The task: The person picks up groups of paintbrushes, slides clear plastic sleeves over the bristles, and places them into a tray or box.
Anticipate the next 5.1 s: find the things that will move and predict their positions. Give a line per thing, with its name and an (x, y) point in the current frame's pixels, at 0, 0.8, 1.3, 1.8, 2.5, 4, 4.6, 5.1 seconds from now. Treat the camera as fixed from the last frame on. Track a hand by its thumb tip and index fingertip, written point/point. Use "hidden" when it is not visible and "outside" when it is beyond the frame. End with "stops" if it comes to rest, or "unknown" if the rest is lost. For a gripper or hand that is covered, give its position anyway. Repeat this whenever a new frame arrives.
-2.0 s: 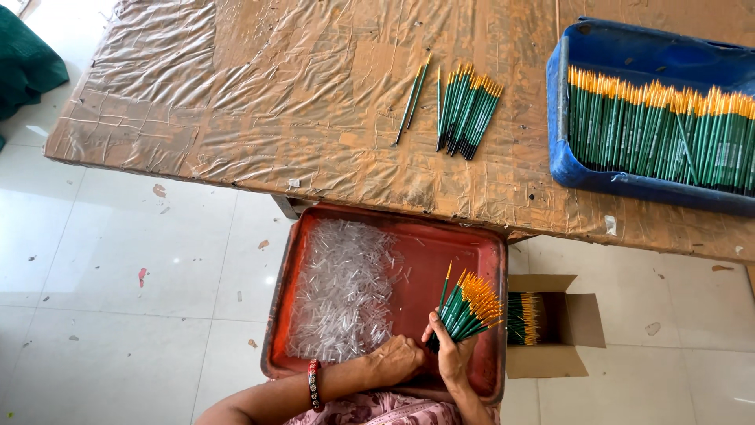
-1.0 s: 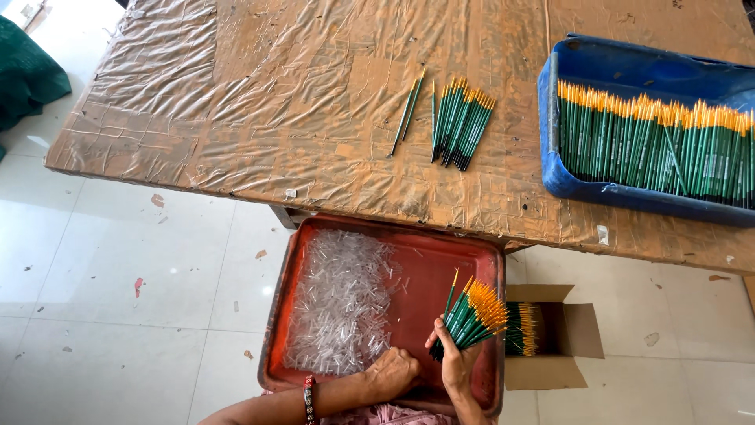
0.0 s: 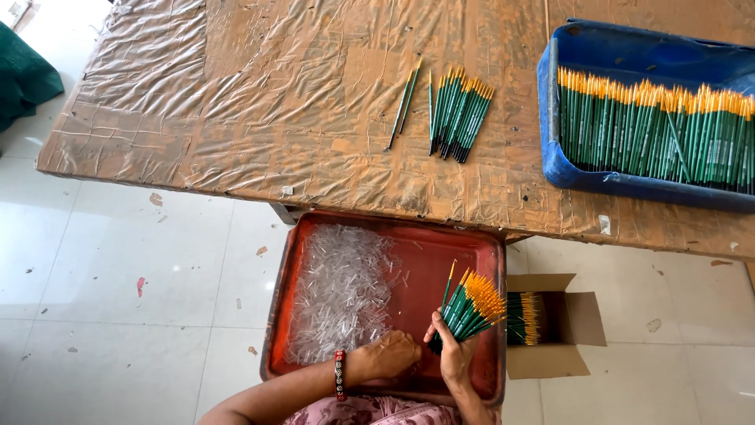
bunch of green paintbrushes: (470, 311) (491, 313) (482, 328) (458, 332) (495, 318) (497, 321) (480, 330) (487, 316)
single green paintbrush: (448, 288) (451, 297) (442, 311) (430, 312) (447, 322) stops
single green paintbrush: hidden hidden hidden hidden (466, 305) (456, 309) (444, 317) (449, 326)
left hand: (415, 365)/(404, 355) (425, 292)/(430, 285) (425, 259)/(439, 258) (427, 277)/(428, 274) (414, 334)/(416, 328) (436, 281)/(443, 277) (439, 278)/(442, 280) (425, 307)/(427, 288)
right hand: (436, 315)/(438, 312) (448, 320)/(453, 308) (439, 336)/(445, 325) (438, 327)/(446, 322) (458, 318)/(462, 321) (453, 326)/(462, 318) (442, 327)/(450, 324) (459, 312)/(465, 312)

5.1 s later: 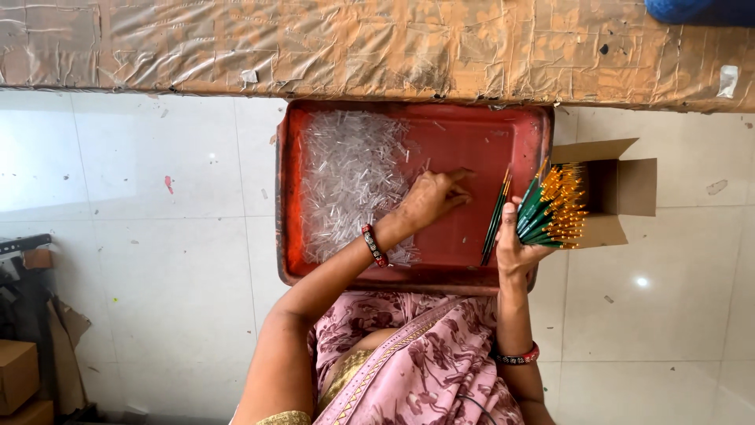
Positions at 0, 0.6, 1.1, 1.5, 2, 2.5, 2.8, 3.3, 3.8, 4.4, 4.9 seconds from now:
bunch of green paintbrushes: (547, 210) (541, 221) (510, 227) (538, 211) (537, 208) (506, 208) (506, 203) (498, 204) (496, 205) (494, 207) (503, 208)
single green paintbrush: (527, 198) (490, 213) (468, 203) hidden hidden hidden hidden hidden hidden hidden hidden
left hand: (468, 196)/(472, 173) (472, 154)/(490, 150) (471, 154)/(463, 156) (447, 167)/(441, 156) (423, 155)/(423, 159) (425, 157)/(427, 156) (431, 154)/(431, 156) (429, 151)/(430, 149) (432, 148)/(430, 148) (433, 149)/(432, 148) (432, 152)/(432, 154)
right hand: (511, 205)/(518, 205) (481, 232)/(491, 219) (478, 217)/(486, 216) (495, 215)/(500, 216) (492, 212)/(495, 213) (466, 212)/(470, 213) (464, 209)/(471, 208) (461, 212)/(464, 211) (456, 216)/(457, 218) (456, 217)/(457, 219) (465, 213)/(466, 215)

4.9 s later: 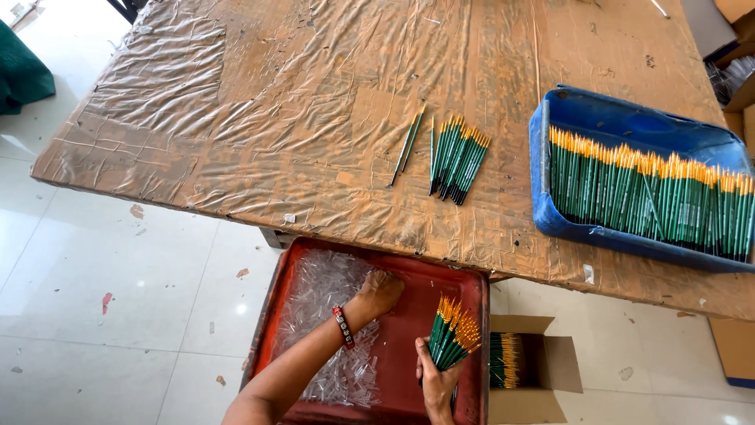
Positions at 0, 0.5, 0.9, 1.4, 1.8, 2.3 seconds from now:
red plastic tray: (369, 335) (369, 335) (369, 335) (369, 335) (387, 327) (419, 392)
bunch of green paintbrushes: (451, 336) (451, 334) (454, 336) (498, 355) (515, 359) outside
left hand: (391, 296)/(390, 297) (391, 296)/(391, 298) (393, 296)/(391, 298) (348, 273)/(355, 261) (287, 303)/(297, 304) (251, 369)/(250, 348)
right hand: (421, 340)/(422, 343) (422, 339)/(422, 342) (424, 340)/(424, 343) (487, 356)/(491, 359) (498, 366)/(503, 371) outside

